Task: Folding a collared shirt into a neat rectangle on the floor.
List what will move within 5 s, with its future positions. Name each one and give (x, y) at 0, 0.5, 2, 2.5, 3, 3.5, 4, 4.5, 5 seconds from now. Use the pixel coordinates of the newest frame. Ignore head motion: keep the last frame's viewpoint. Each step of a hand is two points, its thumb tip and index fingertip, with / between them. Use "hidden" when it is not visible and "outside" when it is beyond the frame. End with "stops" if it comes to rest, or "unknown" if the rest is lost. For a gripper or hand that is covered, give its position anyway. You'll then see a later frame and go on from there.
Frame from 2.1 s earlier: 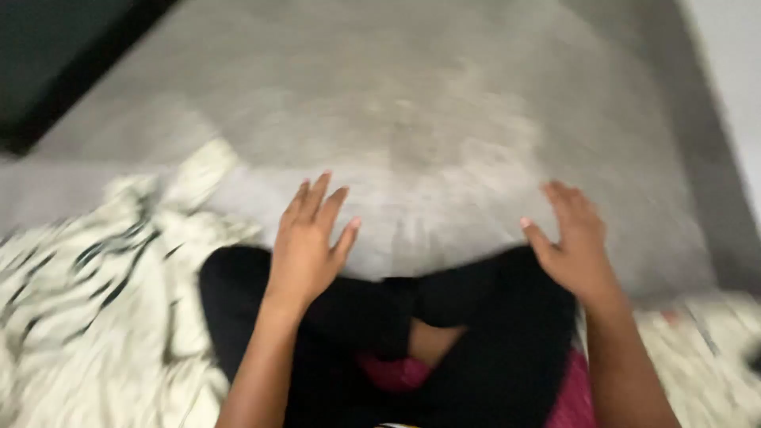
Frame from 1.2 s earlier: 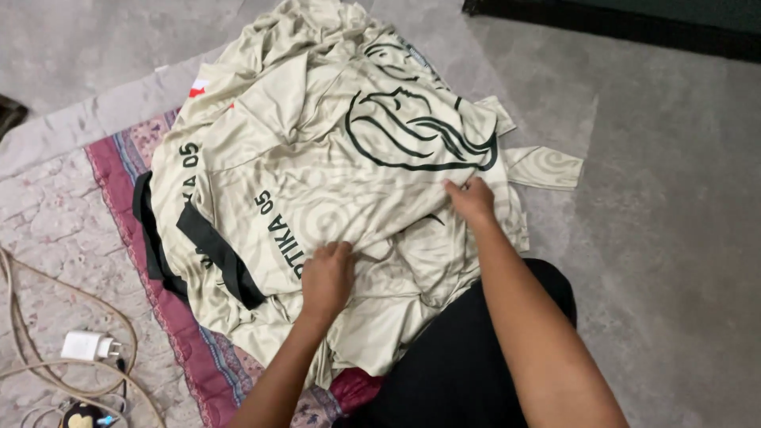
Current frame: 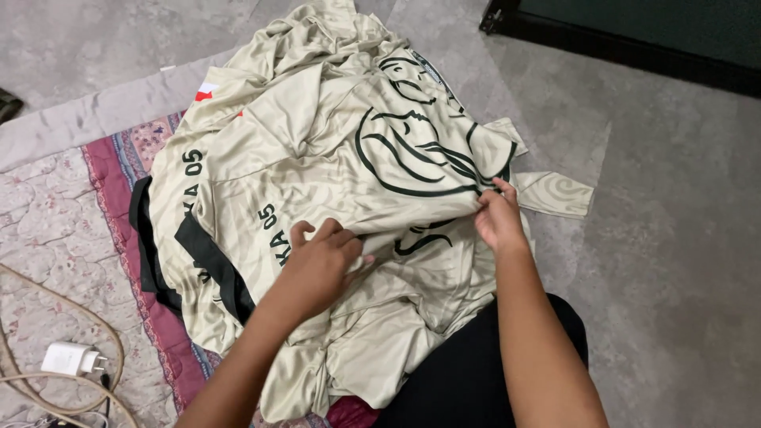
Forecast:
cream long-sleeved shirt with dark collar: (333, 184) (331, 183) (328, 188) (326, 195) (324, 190) (324, 193) (333, 199) (347, 192) (351, 193)
left hand: (357, 276)/(355, 258) (353, 297)/(364, 291) (305, 284)/(292, 235) (276, 312)/(283, 285) (279, 307)/(274, 283) (282, 310)/(284, 268) (301, 369)/(320, 333) (259, 295)/(258, 269) (259, 336)/(243, 321)
right hand: (481, 198)/(498, 179) (474, 189)/(492, 179) (498, 163)/(497, 168) (526, 160)/(551, 147) (519, 192)/(517, 192) (528, 183)/(549, 175) (548, 189)/(566, 183) (569, 191)/(581, 195) (554, 197)/(573, 200)

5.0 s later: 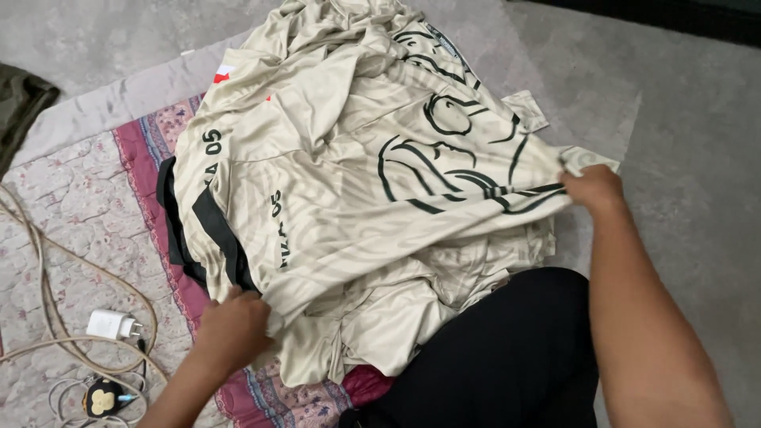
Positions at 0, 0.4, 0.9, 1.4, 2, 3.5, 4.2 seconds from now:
cream long-sleeved shirt with dark collar: (363, 196) (369, 191) (371, 196) (558, 194) outside (745, 398) outside
left hand: (274, 342)/(256, 328) (245, 332)/(275, 254) (289, 311)/(296, 277) (472, 236)/(492, 212) (600, 300)/(622, 299) (736, 283)/(736, 277) outside
right hand: (563, 180)/(583, 182) (572, 163)/(583, 150) (558, 195)/(537, 181) (726, 283)/(724, 255) outside outside outside

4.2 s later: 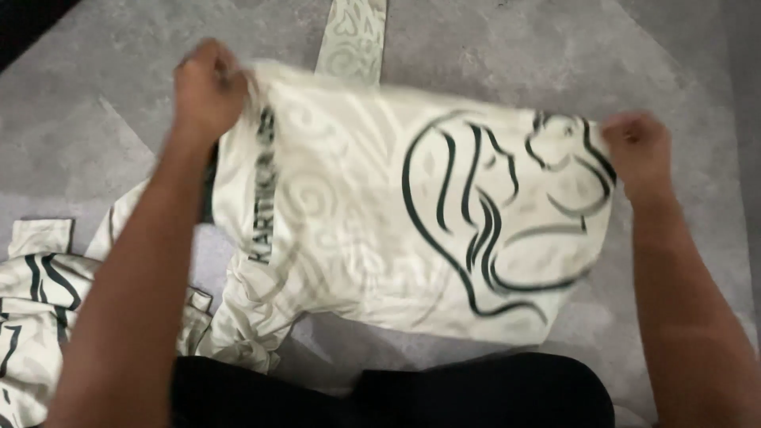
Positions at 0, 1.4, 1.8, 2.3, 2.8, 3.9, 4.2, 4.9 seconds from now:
cream long-sleeved shirt with dark collar: (398, 204) (392, 191) (398, 180) (394, 183) (394, 182) (397, 225) (389, 236) (387, 230)
left hand: (232, 77)/(228, 71) (241, 225)/(237, 213) (231, 217)/(222, 215) (226, 212)/(224, 217) (225, 212)/(222, 216) (271, 302)/(259, 268) (319, 221)/(306, 200) (330, 170)/(327, 142)
right hand: (609, 132)/(611, 130) (527, 311)/(551, 254) (580, 262)/(582, 253) (600, 261)/(594, 246) (609, 260)/(605, 250) (565, 297)/(590, 286) (577, 214)/(580, 193) (567, 148)/(578, 129)

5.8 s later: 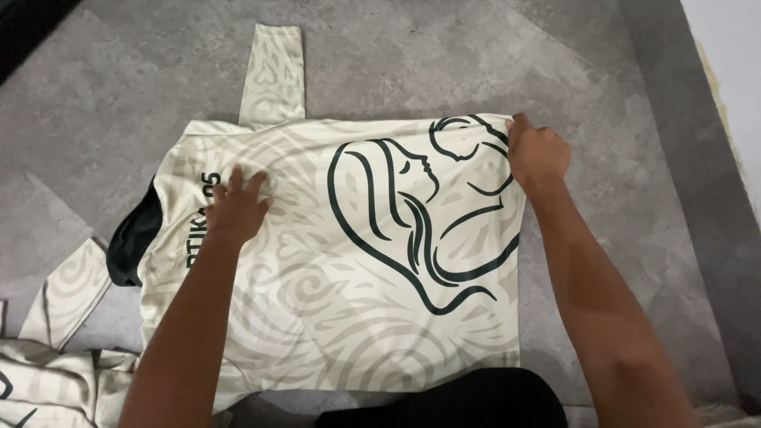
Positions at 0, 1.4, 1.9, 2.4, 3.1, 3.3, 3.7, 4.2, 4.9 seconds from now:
cream long-sleeved shirt with dark collar: (333, 250) (328, 250) (324, 252) (325, 207) (329, 201) (327, 201) (330, 197) (333, 211) (331, 224)
left hand: (267, 200)/(262, 176) (275, 157)/(270, 133) (279, 177)/(260, 150) (276, 150)/(253, 120) (229, 298)/(206, 269) (206, 362)/(158, 322) (197, 340)/(179, 321) (200, 374)/(182, 308) (165, 372)/(188, 327)
right hand: (509, 126)/(518, 125) (471, 166)/(487, 144) (451, 204)/(472, 174) (443, 181)/(460, 150) (458, 277)/(467, 252) (475, 321)/(477, 297) (502, 314)/(503, 300) (503, 322)/(510, 312) (517, 345)/(510, 331)

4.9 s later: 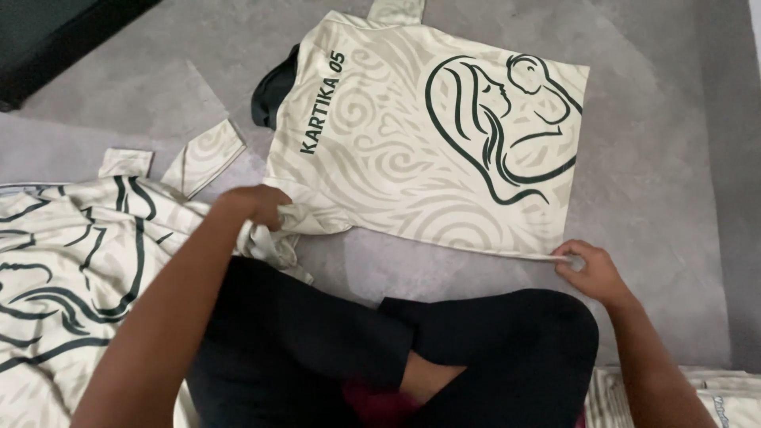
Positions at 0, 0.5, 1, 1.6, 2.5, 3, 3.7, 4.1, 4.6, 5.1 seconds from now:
cream long-sleeved shirt with dark collar: (422, 140) (426, 112) (422, 105) (424, 114) (412, 135) (413, 139) (413, 143) (414, 130) stops
left hand: (271, 229)/(287, 205) (317, 97)/(293, 65) (326, 166)/(314, 179) (287, 149)/(272, 139) (260, 175)/(253, 169) (338, 167)/(351, 154) (363, 166)/(370, 152) (377, 180)/(380, 151) stops
right hand: (562, 270)/(557, 258) (574, 187)/(583, 176) (553, 190)/(562, 178) (563, 202)/(565, 194) (565, 218)/(558, 212) (550, 205)/(552, 185) (546, 204)/(553, 205) (435, 195)/(429, 171) (526, 215)/(524, 184) (417, 200)/(415, 168)

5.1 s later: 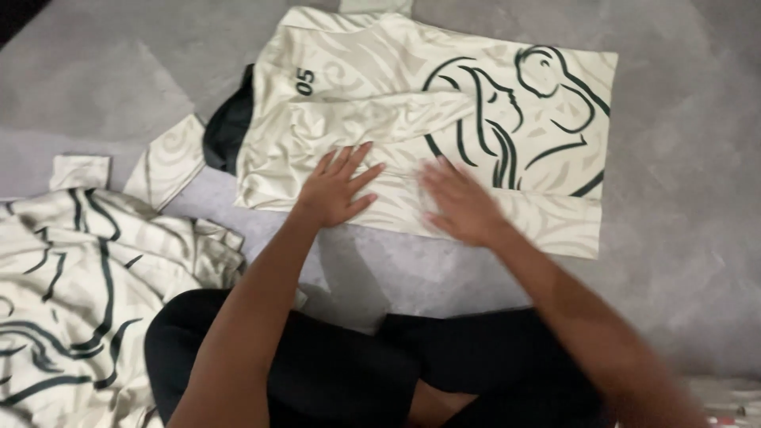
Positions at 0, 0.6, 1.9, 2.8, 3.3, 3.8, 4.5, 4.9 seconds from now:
cream long-sleeved shirt with dark collar: (422, 133) (418, 146) (415, 141) (422, 143) (415, 138) (426, 134) (399, 155) (390, 149)
left hand: (373, 199)/(381, 167) (260, 184)/(252, 185) (260, 191)/(250, 190) (270, 198)/(262, 191) (272, 203)/(280, 203) (254, 197)/(249, 187) (220, 168)/(207, 165) (215, 171)/(202, 166)
right hand: (424, 217)/(421, 179) (373, 226)/(373, 187) (509, 114)/(511, 100) (578, 242)/(583, 238) (569, 248)/(576, 243) (528, 249)/(543, 247) (245, 146)/(259, 155) (231, 118)/(242, 113)

